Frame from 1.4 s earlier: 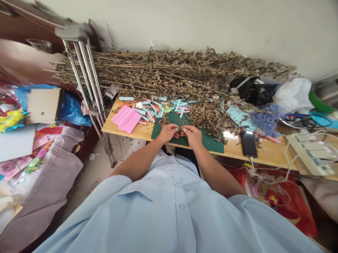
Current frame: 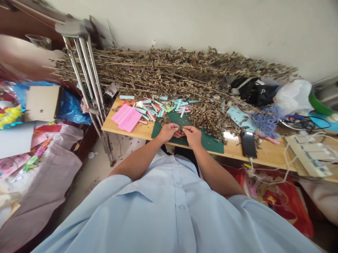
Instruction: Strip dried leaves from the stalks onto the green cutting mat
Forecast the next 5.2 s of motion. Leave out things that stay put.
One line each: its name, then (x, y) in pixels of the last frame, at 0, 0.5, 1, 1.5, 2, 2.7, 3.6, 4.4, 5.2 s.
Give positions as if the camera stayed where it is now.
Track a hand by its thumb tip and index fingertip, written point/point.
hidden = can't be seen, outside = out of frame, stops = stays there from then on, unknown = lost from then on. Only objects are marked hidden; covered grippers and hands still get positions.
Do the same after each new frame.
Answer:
left hand: (179, 129)/(180, 128) (180, 128)/(181, 128) (181, 129)/(181, 128) (179, 127)/(178, 125) (176, 124)/(174, 123) (176, 125)/(175, 123) (178, 127)/(180, 125) stops

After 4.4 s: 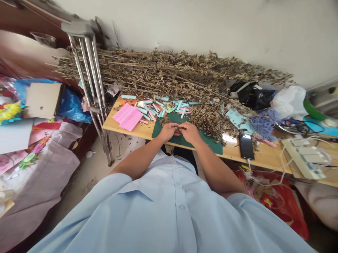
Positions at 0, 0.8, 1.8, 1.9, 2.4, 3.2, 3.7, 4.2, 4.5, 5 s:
left hand: (180, 127)/(181, 126) (181, 128)/(181, 126) (181, 127)/(181, 126) (180, 127)/(181, 126) (176, 123)/(176, 122) (179, 126)/(179, 125) stops
right hand: (181, 129)/(177, 127) (181, 129)/(180, 126) (181, 129)/(178, 129) (181, 129)/(177, 129) (185, 136)/(182, 129) (184, 131)/(183, 128) (180, 128)/(180, 124) stops

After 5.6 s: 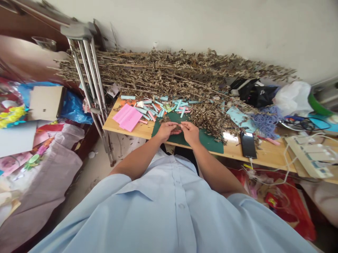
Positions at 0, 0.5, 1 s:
left hand: (178, 125)/(178, 124) (176, 117)/(183, 121) (172, 117)/(181, 118)
right hand: (181, 125)/(181, 123) (190, 112)/(183, 109) (192, 115)/(185, 110)

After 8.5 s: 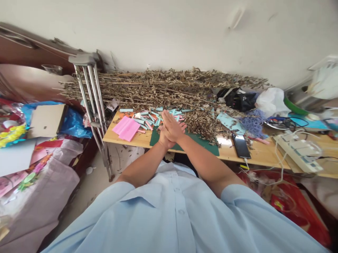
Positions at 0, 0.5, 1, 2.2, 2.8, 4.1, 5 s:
right hand: (159, 129)/(161, 113) (165, 126)/(166, 113) (180, 118)/(181, 114) (179, 136)/(176, 132) stops

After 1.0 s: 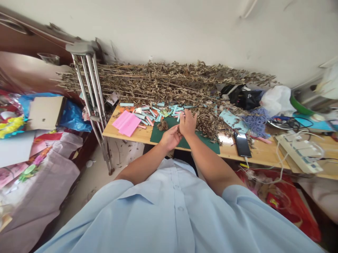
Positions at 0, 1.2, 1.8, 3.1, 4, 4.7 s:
right hand: (181, 115)/(182, 110) (180, 132)/(177, 129) (179, 132)/(177, 131) stops

